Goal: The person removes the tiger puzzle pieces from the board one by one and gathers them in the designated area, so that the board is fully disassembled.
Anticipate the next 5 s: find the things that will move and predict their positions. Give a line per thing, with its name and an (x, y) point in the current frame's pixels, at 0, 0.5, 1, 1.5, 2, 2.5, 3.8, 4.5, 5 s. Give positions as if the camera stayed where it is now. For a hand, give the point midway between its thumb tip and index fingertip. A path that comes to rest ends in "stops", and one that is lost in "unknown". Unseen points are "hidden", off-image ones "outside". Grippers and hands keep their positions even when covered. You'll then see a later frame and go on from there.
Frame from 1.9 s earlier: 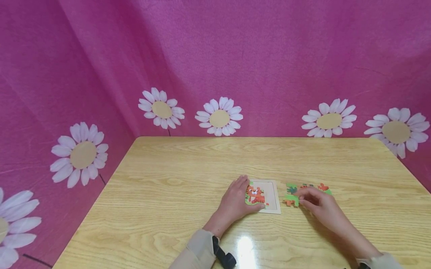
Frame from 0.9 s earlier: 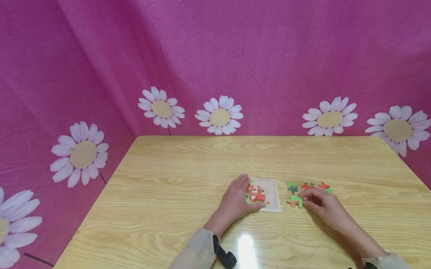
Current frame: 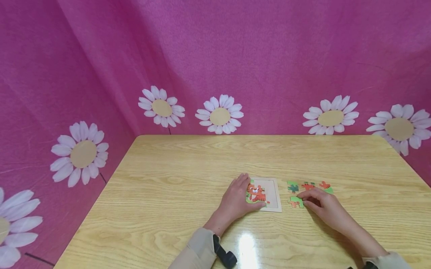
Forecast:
orange tiger face puzzle piece: (259, 192) (259, 192) (259, 192) (259, 192) (259, 192) (259, 192) (263, 192) (275, 193) (285, 195)
right hand: (300, 196) (292, 193) (277, 189) (265, 186) (260, 187) (260, 186) (264, 184) (276, 186) (285, 187)

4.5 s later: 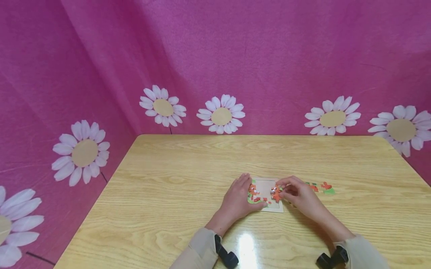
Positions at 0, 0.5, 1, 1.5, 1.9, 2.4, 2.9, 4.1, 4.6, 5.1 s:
orange tiger face puzzle piece: (276, 194) (286, 195) (297, 198) (306, 199) (311, 201) (315, 201) stops
right hand: (278, 186) (287, 188) (297, 190) (306, 191) (312, 191) (316, 193) (316, 193) (312, 193) (299, 194) (286, 194)

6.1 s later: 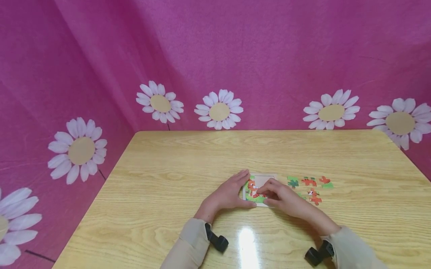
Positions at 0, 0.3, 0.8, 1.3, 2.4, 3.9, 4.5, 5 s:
green edge puzzle piece with tiger legs: (260, 198) (260, 198) (261, 198) (260, 198) (271, 198) (304, 197) (317, 197) (325, 197)
right hand: (261, 194) (261, 194) (261, 194) (262, 194) (271, 191) (303, 190) (315, 189) (322, 188)

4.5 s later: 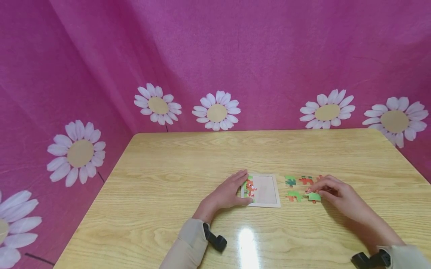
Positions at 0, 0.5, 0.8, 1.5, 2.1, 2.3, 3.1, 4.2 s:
green edge puzzle piece with tiger legs: (314, 196) (322, 195) (326, 195) stops
right hand: (312, 188) (318, 187) (323, 187) (327, 187) (327, 187) (327, 187) (322, 184) (277, 184)

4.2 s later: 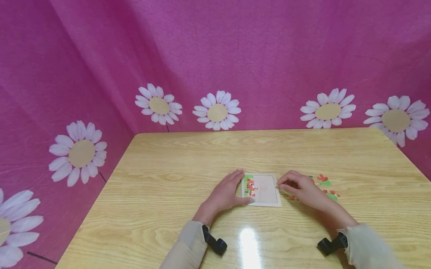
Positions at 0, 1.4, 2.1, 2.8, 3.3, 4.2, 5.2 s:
green corner puzzle piece with tiger ear: (249, 179) (249, 179) (249, 179) (249, 178) (249, 178) (253, 181) (269, 192)
right hand: (278, 184) (253, 179) (252, 175) (251, 175) (251, 175) (255, 177) (271, 187)

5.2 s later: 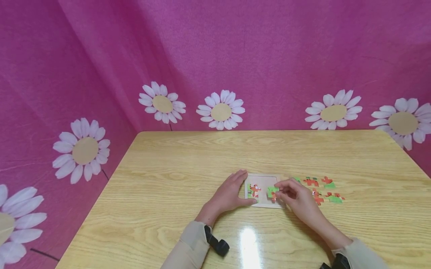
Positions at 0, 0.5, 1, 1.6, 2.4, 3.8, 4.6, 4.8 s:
green corner puzzle piece with tiger ear: (273, 194) (282, 198) (290, 204) (299, 210) (302, 213) (301, 216) hidden hidden
right hand: (275, 189) (284, 194) (292, 198) (301, 205) (303, 207) (294, 202) (263, 187) (259, 185)

